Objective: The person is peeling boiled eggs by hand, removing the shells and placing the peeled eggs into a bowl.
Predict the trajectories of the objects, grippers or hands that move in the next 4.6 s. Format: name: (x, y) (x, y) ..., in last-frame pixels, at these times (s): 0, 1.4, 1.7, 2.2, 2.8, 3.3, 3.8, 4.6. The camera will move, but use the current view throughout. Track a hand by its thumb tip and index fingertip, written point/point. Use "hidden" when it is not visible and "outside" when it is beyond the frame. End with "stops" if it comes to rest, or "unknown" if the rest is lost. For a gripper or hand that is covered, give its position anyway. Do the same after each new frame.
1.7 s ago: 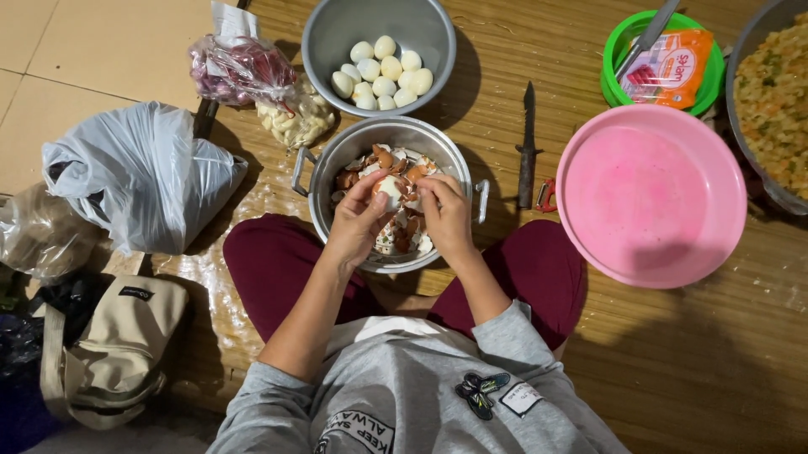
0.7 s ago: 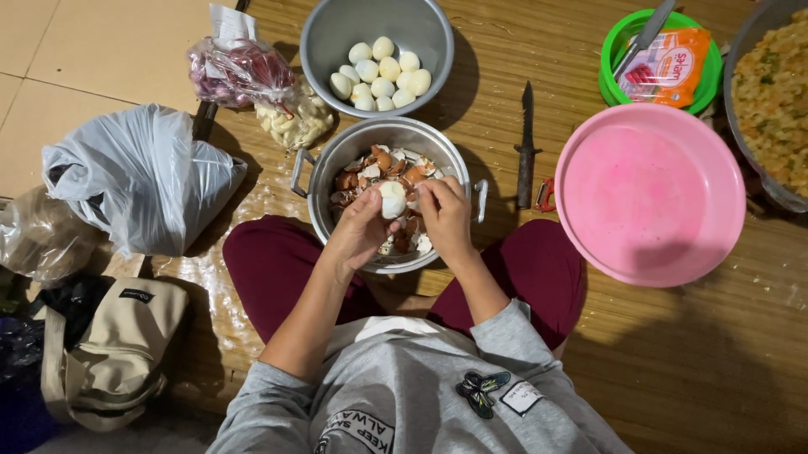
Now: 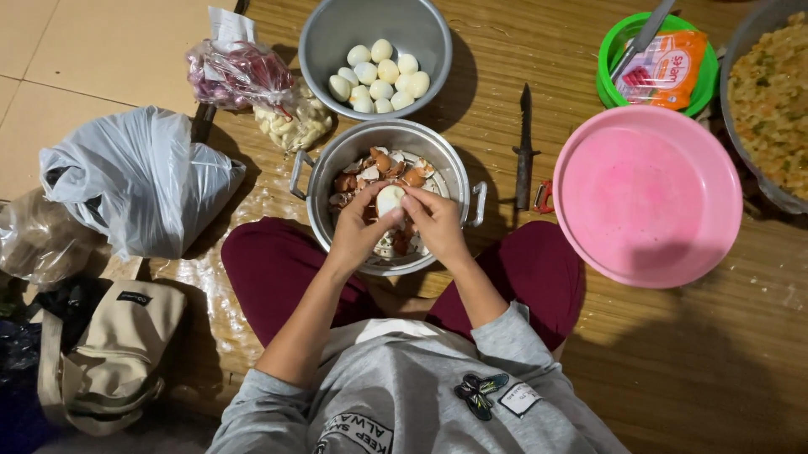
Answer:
left hand: (405, 213)/(392, 181) (382, 206)/(387, 184) (400, 212)/(392, 187) (397, 219)/(384, 183) (397, 218)/(389, 186) (398, 220)/(390, 188) stops
right hand: (406, 199)/(404, 186) (419, 192)/(408, 186) (413, 194)/(402, 186) (410, 203)/(402, 184) (388, 211)/(388, 191) (396, 208)/(396, 191) (417, 187)/(414, 187) (402, 206)/(396, 184)

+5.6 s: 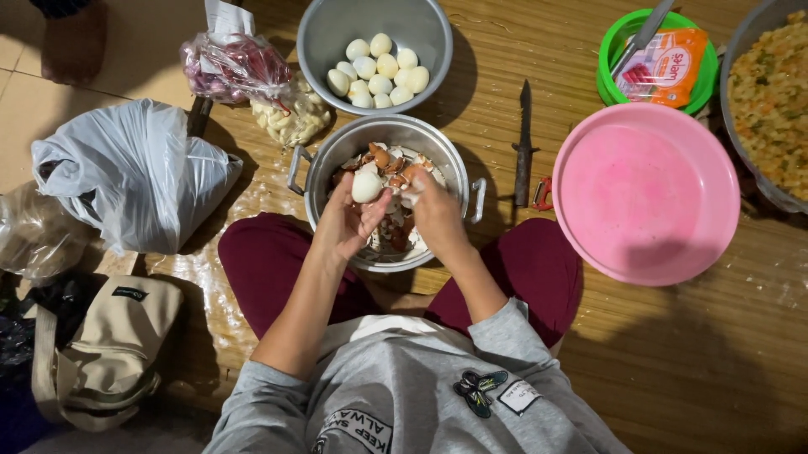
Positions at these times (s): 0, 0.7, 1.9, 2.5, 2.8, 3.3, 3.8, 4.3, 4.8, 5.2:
boiled egg: (366, 187) (368, 181) (397, 35) stops
boiled egg: hidden hidden hidden hidden (386, 181) (371, 180) (377, 190) (375, 198) stops
left hand: (346, 171)/(371, 180) (348, 169)/(374, 178) (362, 182)/(377, 142) (361, 186)/(351, 152) (388, 218)/(380, 161) (390, 202)/(367, 153) (388, 204)/(381, 172) (386, 219)/(383, 174) (384, 220)/(378, 184) (384, 221)/(377, 189)
right hand: (417, 189)/(405, 168) (408, 203)/(401, 183) (417, 222)/(420, 232) (404, 216)/(396, 197) (379, 194)/(383, 186) (400, 182)/(398, 171) (399, 193)/(389, 174) (396, 206)/(387, 185) (389, 200)/(386, 181) (396, 198)/(389, 188)

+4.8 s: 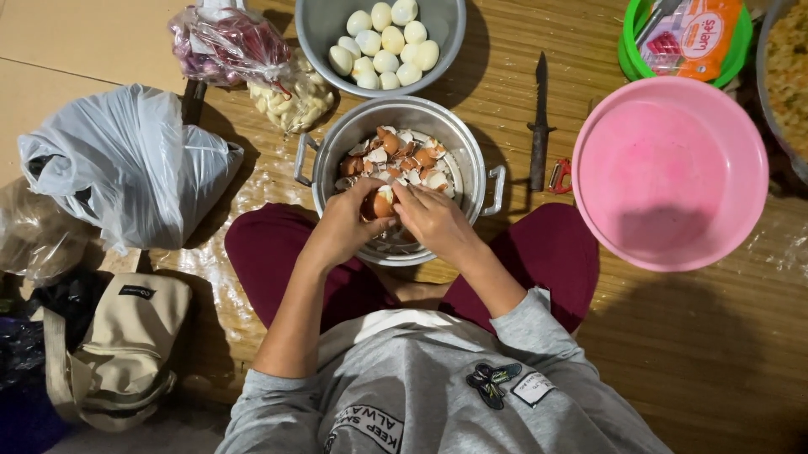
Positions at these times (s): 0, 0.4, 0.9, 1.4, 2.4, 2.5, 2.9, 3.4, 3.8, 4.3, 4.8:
boiled egg: (381, 202) (382, 204) (387, 193) (393, 191) (386, 196) (388, 197) (387, 205) (390, 190) (389, 190) (381, 185) (394, 189)
left hand: (394, 225)/(386, 185) (394, 226)/(385, 190) (402, 214)/(394, 171) (407, 212)/(395, 173) (402, 211)/(392, 175) (402, 214)/(393, 178) (398, 229)/(396, 182) (406, 212)/(388, 170) (394, 207)/(385, 175) (382, 203)/(375, 164) (401, 210)/(388, 155)
right hand: (398, 203)/(394, 183) (405, 199)/(397, 188) (399, 205)/(400, 175) (413, 198)/(400, 174) (406, 200)/(401, 179) (410, 198)/(403, 181) (431, 177)/(425, 158) (408, 191)/(400, 171) (418, 189)/(407, 173) (418, 188)/(418, 181) (392, 204)/(400, 167)

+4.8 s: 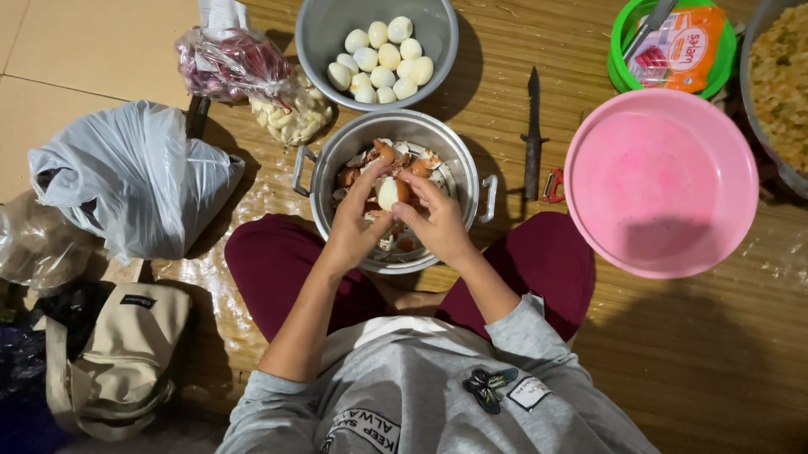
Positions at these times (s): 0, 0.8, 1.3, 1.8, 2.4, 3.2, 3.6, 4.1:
boiled egg: (391, 193) (392, 199) (387, 198) (385, 203) (386, 204) stops
left hand: (398, 213)/(385, 160) (404, 215)/(388, 174) (399, 215)/(368, 161) (401, 219)/(387, 178) (401, 220)/(390, 181) (399, 229)/(391, 184) (399, 227)/(388, 185) (392, 232)/(389, 187)
right hand: (390, 207)/(398, 172) (404, 209)/(397, 181) (410, 195)/(408, 176) (396, 207)/(392, 179) (405, 209)/(393, 182) (404, 214)/(392, 190) (402, 210)/(389, 185) (426, 199)/(407, 180)

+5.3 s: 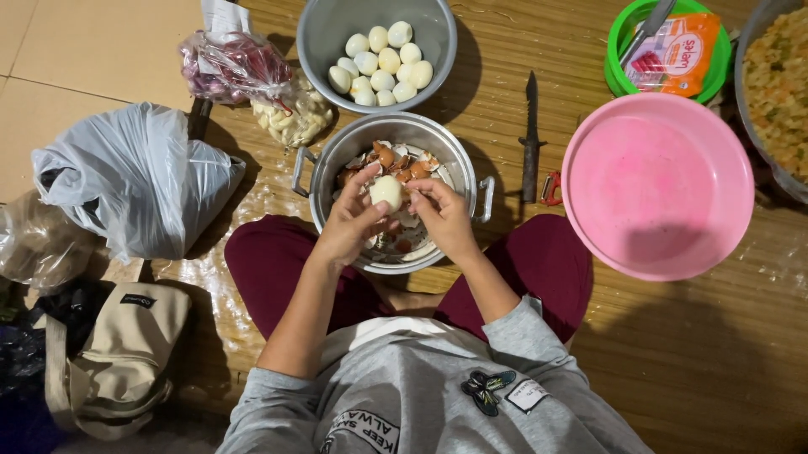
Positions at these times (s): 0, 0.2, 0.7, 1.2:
boiled egg: (385, 194) (388, 200) (373, 196) (357, 195)
left hand: (385, 205)/(377, 167) (374, 196)/(389, 180) (354, 180)/(388, 187) (341, 178)/(384, 185)
right hand: (414, 194)/(407, 181) (408, 197)/(403, 185) (427, 183)/(425, 178) (411, 214)/(415, 205)

